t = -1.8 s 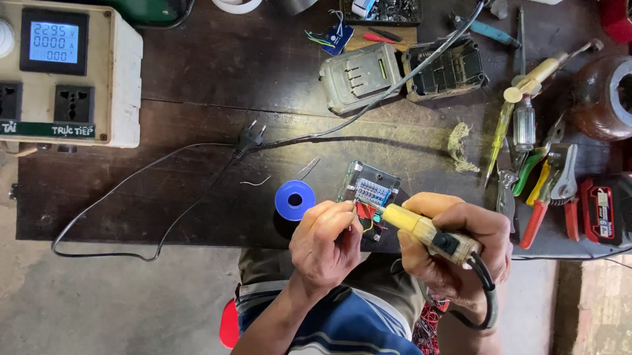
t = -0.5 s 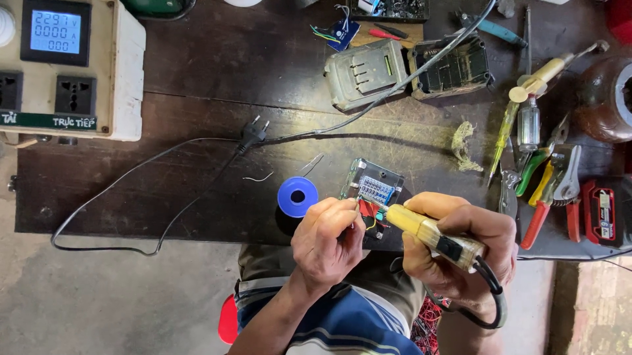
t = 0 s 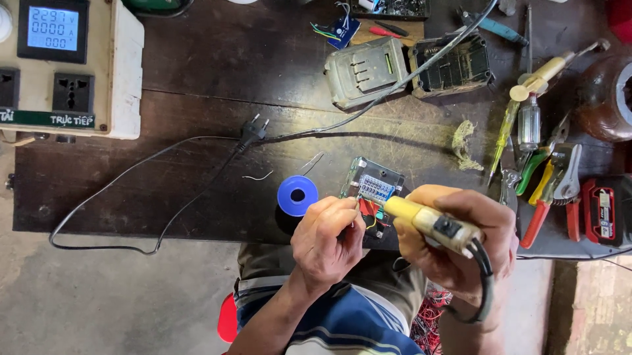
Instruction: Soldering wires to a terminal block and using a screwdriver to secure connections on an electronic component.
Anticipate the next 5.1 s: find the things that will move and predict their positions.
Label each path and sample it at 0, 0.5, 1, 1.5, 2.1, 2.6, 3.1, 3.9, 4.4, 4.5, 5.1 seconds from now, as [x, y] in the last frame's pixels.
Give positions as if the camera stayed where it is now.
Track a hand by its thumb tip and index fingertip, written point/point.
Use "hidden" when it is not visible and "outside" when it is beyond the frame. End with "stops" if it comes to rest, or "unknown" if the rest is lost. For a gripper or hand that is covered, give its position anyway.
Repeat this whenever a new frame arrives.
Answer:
yellow-handled soldering iron: [427, 221] [423, 219] [426, 221] [438, 217] [433, 216] [433, 219] [442, 222] [438, 228] [514, 242] [523, 243] [509, 230]
left hand: [356, 211]/[353, 213] [356, 213]/[353, 211] [360, 210]/[357, 210] [359, 207]/[357, 208] [364, 208]/[359, 209] [362, 207]/[359, 209] [365, 210]/[363, 208] [362, 206]/[361, 207] [361, 217]/[363, 212] [360, 225]/[363, 213] [384, 232]/[374, 204]
right hand: [402, 225]/[450, 199] [401, 224]/[437, 202] [405, 226]/[431, 215] [417, 225]/[459, 202] [412, 220]/[450, 202] [415, 224]/[442, 220] [426, 227]/[451, 218] [423, 237]/[465, 222] [531, 254]/[558, 250] [553, 248]/[564, 245] [531, 234]/[537, 222]

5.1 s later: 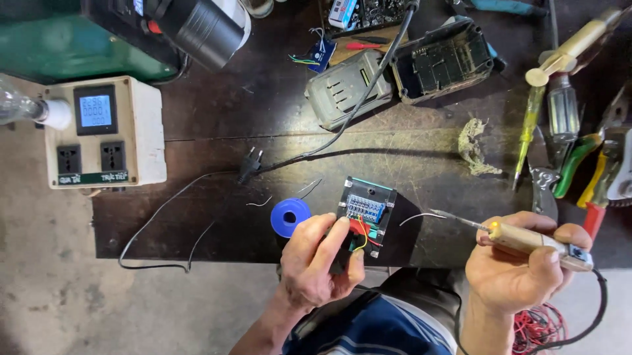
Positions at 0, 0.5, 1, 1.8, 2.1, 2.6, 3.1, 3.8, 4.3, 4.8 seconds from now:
yellow-handled soldering iron: [523, 240] [516, 237] [500, 254] [436, 271] [437, 272] [429, 270] [424, 266] [425, 264] [424, 264] [429, 266]
blue solder spool: [289, 217] [289, 217] [293, 209] [304, 231] [307, 234] [309, 236] hidden hidden hidden hidden
left hand: [355, 251]/[344, 223] [317, 261]/[298, 223] [302, 196]/[302, 197] [321, 212]/[325, 209] [328, 215]/[329, 218] [326, 216]/[331, 214] stops
right hand: [549, 244]/[561, 229] [544, 244]/[556, 235] [528, 256]/[542, 243] [433, 280]/[464, 273] [431, 281]/[463, 272] [424, 281]/[458, 270] [418, 277]/[450, 266] [419, 274]/[450, 264] [418, 275]/[449, 265] [424, 275]/[456, 266]

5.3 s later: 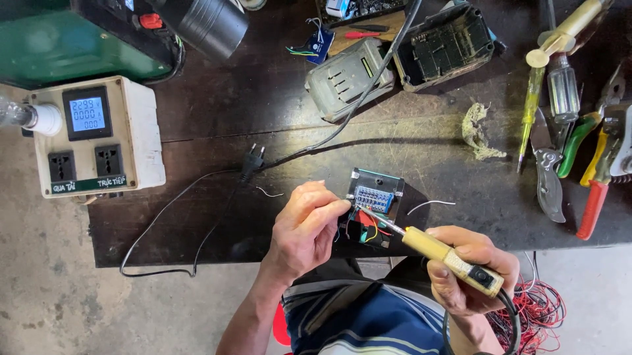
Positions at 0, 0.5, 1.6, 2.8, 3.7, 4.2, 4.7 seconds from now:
yellow-handled soldering iron: [441, 254] [440, 253] [525, 216] [519, 217] [519, 220] stops
short bent white wire: [269, 194] [269, 194] hidden hidden [314, 257] [324, 235] [355, 224]
left hand: [337, 216]/[347, 208] [339, 215]/[346, 206] [269, 192]/[279, 186] [262, 188]/[256, 200] [319, 258]/[325, 242] [330, 235]/[329, 225] [356, 225]/[350, 219]
right hand: [437, 265]/[467, 253] [435, 265]/[466, 253] [549, 224]/[562, 217] [537, 222]/[555, 219] [534, 227]/[560, 220] [535, 230]/[557, 221] [535, 232]/[555, 223]

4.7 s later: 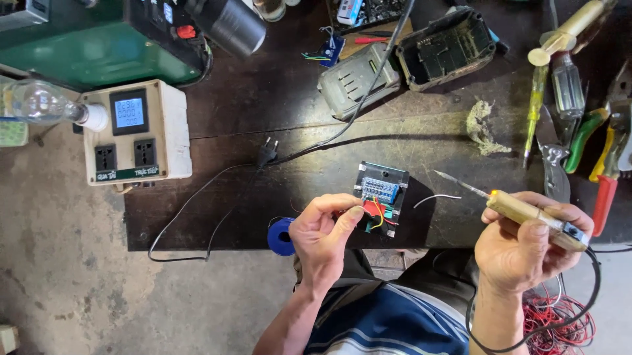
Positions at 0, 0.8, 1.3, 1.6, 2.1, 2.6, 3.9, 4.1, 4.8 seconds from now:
yellow-handled soldering iron: [521, 212] [520, 212] [520, 211] [520, 212] [520, 213] [521, 213] [499, 273] [496, 269] [487, 264]
left hand: [360, 210]/[355, 204] [356, 202]/[336, 189] [356, 201]/[337, 187] [356, 202]/[337, 188] [357, 202]/[337, 190] [351, 201]/[343, 197] [357, 213]/[352, 204] [360, 211]/[361, 209] [362, 211]/[359, 214]
right hand: [536, 220]/[556, 211] [536, 220]/[558, 212] [536, 221]/[559, 212] [535, 221]/[559, 212] [536, 221]/[559, 213] [536, 223]/[559, 214] [506, 282]/[543, 281] [504, 278]/[540, 275] [490, 280]/[524, 274]

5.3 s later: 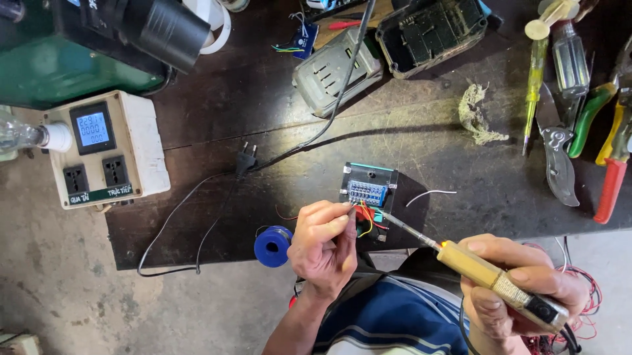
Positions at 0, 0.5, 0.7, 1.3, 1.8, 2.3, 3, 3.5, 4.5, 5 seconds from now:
yellow-handled soldering iron: [484, 274] [480, 273] [476, 273] [459, 274] [456, 272] [439, 265] [430, 257] [430, 255] stops
short bent white wire: [353, 206] hidden hidden hidden hidden hidden hidden hidden [351, 223] [349, 222]
left hand: [353, 220]/[348, 224] [360, 217]/[355, 222] [362, 217]/[357, 222] [362, 219]/[358, 224] [365, 218]/[361, 222] [360, 214]/[356, 222] [359, 214]/[356, 219] [357, 214]/[355, 211] stops
right hand: [487, 293]/[523, 282] [483, 290]/[520, 279] [474, 287]/[512, 280] [454, 297]/[489, 281] [448, 293]/[485, 277] [430, 286]/[465, 270] [419, 275]/[456, 260] [422, 274]/[454, 255] [431, 271]/[466, 253] [426, 270]/[462, 253]

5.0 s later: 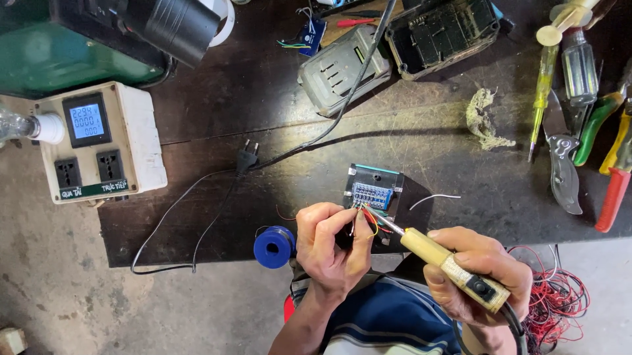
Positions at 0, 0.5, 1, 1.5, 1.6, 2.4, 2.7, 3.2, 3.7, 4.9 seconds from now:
yellow-handled soldering iron: [440, 258] [442, 258] [441, 257] [442, 258] [443, 258] [528, 222] [537, 210] [533, 206] [534, 205] [503, 275]
blue solder spool: [274, 248] [274, 248] [274, 248] [274, 248] [274, 248] [274, 248] [274, 248] [274, 248] [281, 248] [295, 207]
left hand: [360, 213]/[357, 214] [362, 212]/[357, 214] [362, 211]/[357, 213] [362, 212]/[357, 213] [362, 212]/[357, 213] [360, 213]/[356, 215] [361, 215]/[355, 214] [355, 246]/[340, 226] [296, 245]/[268, 217] [290, 192]/[296, 173]
right hand: [432, 276]/[470, 260] [436, 275]/[473, 258] [436, 274]/[472, 258] [435, 273]/[472, 257] [435, 274]/[473, 258] [547, 229]/[559, 222] [558, 212]/[567, 204] [554, 210]/[567, 202] [554, 208]/[568, 201] [519, 294]/[544, 277]

